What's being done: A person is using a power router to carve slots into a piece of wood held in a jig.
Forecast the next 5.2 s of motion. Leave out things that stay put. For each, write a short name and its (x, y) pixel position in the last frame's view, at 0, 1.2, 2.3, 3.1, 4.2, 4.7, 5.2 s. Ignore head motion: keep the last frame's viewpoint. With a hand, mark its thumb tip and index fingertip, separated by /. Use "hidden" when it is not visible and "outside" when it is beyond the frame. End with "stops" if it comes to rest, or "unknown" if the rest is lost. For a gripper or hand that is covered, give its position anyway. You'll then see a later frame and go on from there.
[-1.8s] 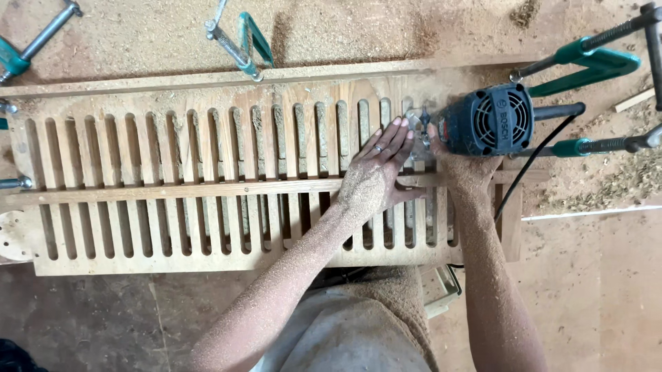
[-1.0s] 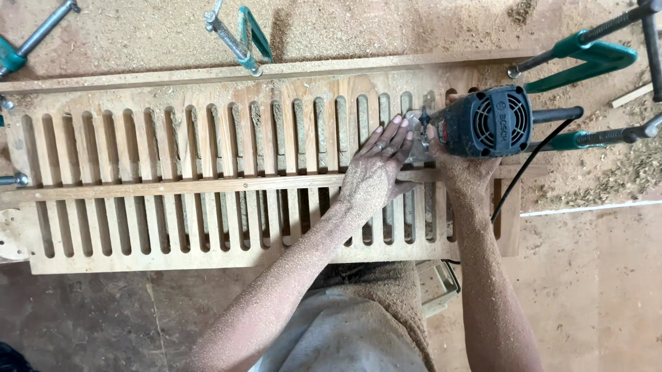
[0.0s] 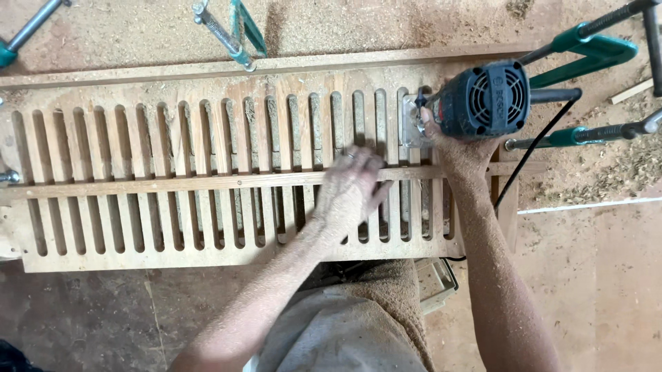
blue Bosch trim router: (474, 103) (469, 122) (464, 140) (466, 106) (466, 108) (473, 79) (453, 84)
left hand: (390, 188)/(381, 164) (415, 184)/(408, 109) (409, 181)/(402, 113) (418, 178)/(401, 98) (385, 103)/(412, 83) (333, 127)/(334, 99) (403, 130)/(405, 95)
right hand: (409, 103)/(481, 80) (421, 122)/(459, 108) (413, 125)/(439, 105) (411, 97)/(453, 71) (413, 103)/(438, 81) (408, 82)/(433, 57) (418, 84)/(444, 62)

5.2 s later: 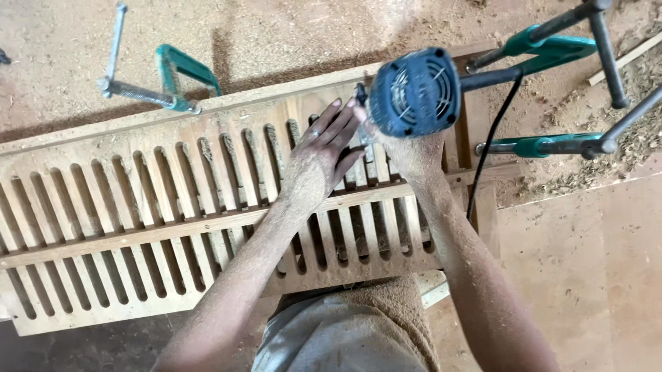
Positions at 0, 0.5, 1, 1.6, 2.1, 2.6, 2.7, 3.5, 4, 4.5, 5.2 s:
blue Bosch trim router: (408, 98) (380, 98) (375, 98) (415, 109) (424, 82) (433, 113) (434, 125) (432, 143) (430, 123) (428, 155) (421, 140)
left hand: (363, 151)/(359, 115) (366, 135)/(356, 126) (357, 140)/(350, 124) (376, 161)/(368, 131) (397, 211)/(362, 120) (391, 204)/(367, 139) (391, 203)/(369, 143) (390, 198)/(370, 155) (405, 211)/(399, 185) (376, 207)/(355, 139) (367, 171)/(351, 123)
right hand: (371, 103)/(395, 75) (385, 93)/(407, 66) (378, 102)/(397, 76) (369, 127)/(390, 99) (372, 110)/(405, 76) (377, 137)/(408, 103) (377, 144)/(392, 111) (392, 161)/(412, 128) (381, 146)/(407, 120) (374, 167)/(400, 129) (380, 145)/(398, 107)

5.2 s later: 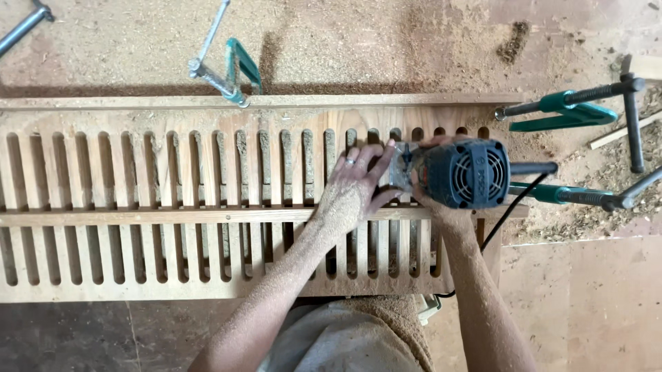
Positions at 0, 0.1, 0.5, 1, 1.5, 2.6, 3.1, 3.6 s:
blue Bosch trim router: (456, 174) (457, 155) (450, 119) (456, 118) (458, 176) (440, 130) (435, 137) (454, 123)
left hand: (397, 192)/(391, 147) (395, 181)/(396, 141) (400, 159)/(397, 128) (405, 161)/(400, 131) (399, 189)/(403, 165) (407, 192)/(402, 167) (410, 190)/(406, 163) (424, 193)/(420, 172)
right hand: (418, 171)/(441, 140) (427, 153)/(440, 123) (452, 130)/(440, 109) (416, 134)/(459, 105) (413, 168)/(462, 140) (420, 115)/(472, 93) (421, 103)/(459, 107) (431, 109)/(451, 98)

